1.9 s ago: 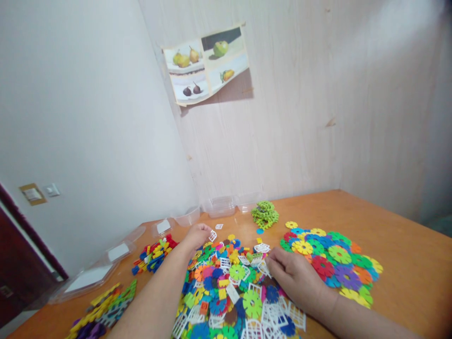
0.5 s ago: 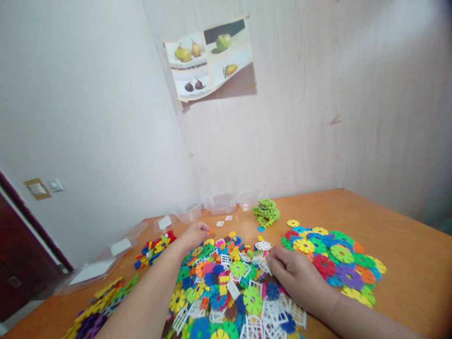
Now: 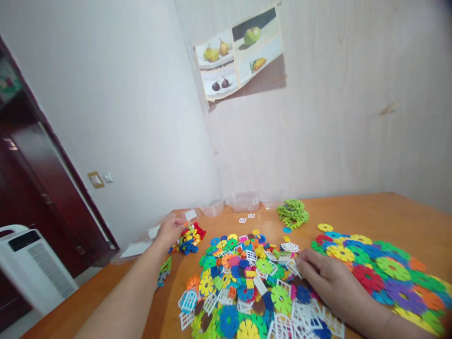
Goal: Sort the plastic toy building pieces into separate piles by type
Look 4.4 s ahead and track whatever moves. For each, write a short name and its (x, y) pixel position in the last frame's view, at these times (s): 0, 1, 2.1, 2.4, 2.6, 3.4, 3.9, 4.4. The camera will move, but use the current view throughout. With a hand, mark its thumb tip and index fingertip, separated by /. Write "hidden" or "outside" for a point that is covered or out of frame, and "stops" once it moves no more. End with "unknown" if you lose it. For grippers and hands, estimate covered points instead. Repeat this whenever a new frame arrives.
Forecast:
small white window piece: hidden hidden (243, 238) (243, 236) (239, 230) (244, 218) (238, 222) (238, 222)
left hand: (185, 229)/(184, 227) (202, 229)/(203, 228) (243, 239)/(241, 237) (245, 239)/(243, 237) (240, 232)/(239, 232) (245, 226)/(245, 228) (223, 214)/(224, 217) (210, 233)/(211, 243)

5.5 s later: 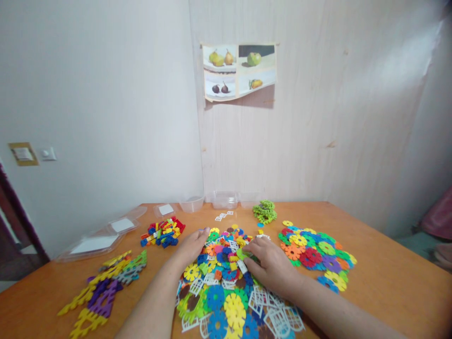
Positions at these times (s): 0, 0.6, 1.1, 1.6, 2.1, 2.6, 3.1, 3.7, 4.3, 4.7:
lime green flower disc: (259, 275) (259, 275) (259, 275) (259, 275) (259, 275) (262, 256) hidden hidden hidden hidden
right hand: (247, 258)/(244, 256) (249, 254)/(251, 259) (263, 239)/(259, 243) (300, 234)/(301, 240) (255, 277)/(263, 272) (264, 250)/(267, 262) (307, 226)/(306, 232) (293, 260)/(288, 256) (297, 254)/(289, 256) (286, 255)/(271, 251)

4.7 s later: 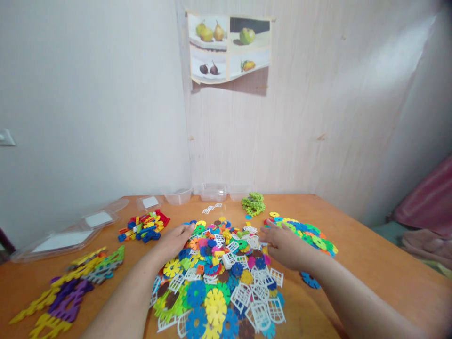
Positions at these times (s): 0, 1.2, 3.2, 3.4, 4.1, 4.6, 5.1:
small yellow brick: hidden hidden hidden hidden hidden (228, 238) (206, 226)
left hand: (196, 225)/(196, 229) (195, 222)/(197, 230) (177, 240)/(183, 244) (174, 239)/(176, 245) (168, 245)/(166, 251) (170, 245)/(170, 249) (170, 245)/(169, 249)
right hand: (272, 247)/(257, 244) (240, 240)/(237, 231) unknown

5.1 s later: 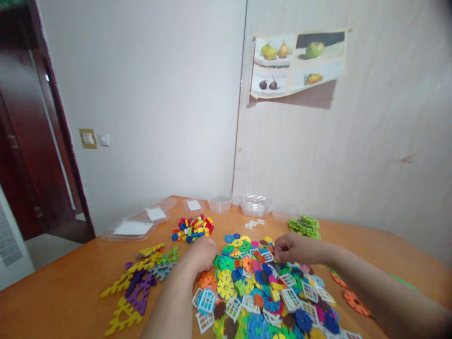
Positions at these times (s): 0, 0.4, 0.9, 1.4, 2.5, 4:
small yellow brick: (254, 243) (238, 230) hidden hidden hidden hidden
right hand: (277, 259)/(283, 260) (238, 231)/(244, 237) unknown

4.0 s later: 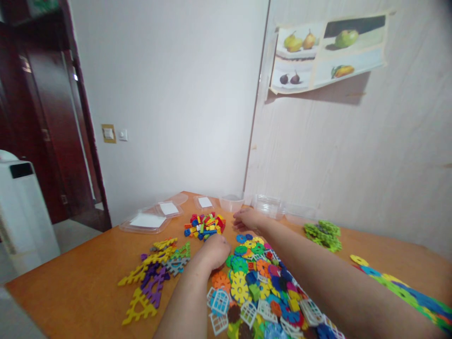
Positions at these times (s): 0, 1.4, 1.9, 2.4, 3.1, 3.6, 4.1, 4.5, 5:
small white window piece: hidden hidden hidden hidden (279, 254) (276, 252) (275, 226) hidden hidden

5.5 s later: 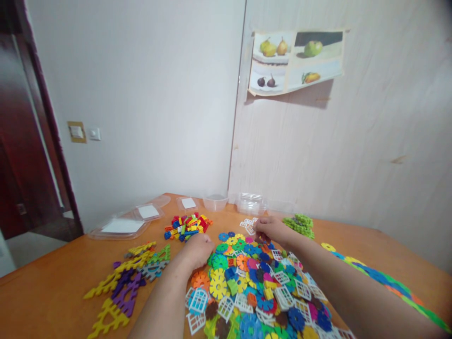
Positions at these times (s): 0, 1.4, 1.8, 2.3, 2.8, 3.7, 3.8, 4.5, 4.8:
small white window piece: (277, 255) (275, 251) (266, 242) hidden hidden hidden hidden hidden hidden
small white window piece: hidden hidden hidden hidden (291, 257) (263, 224) (256, 227) stops
right hand: (253, 229)/(257, 234) (277, 253)/(278, 252) (267, 237)/(270, 240) (272, 228)/(273, 228) (296, 261)/(296, 261) (268, 228)/(271, 228) (267, 225)/(270, 225) (304, 266)/(301, 263) (298, 263)/(295, 263)

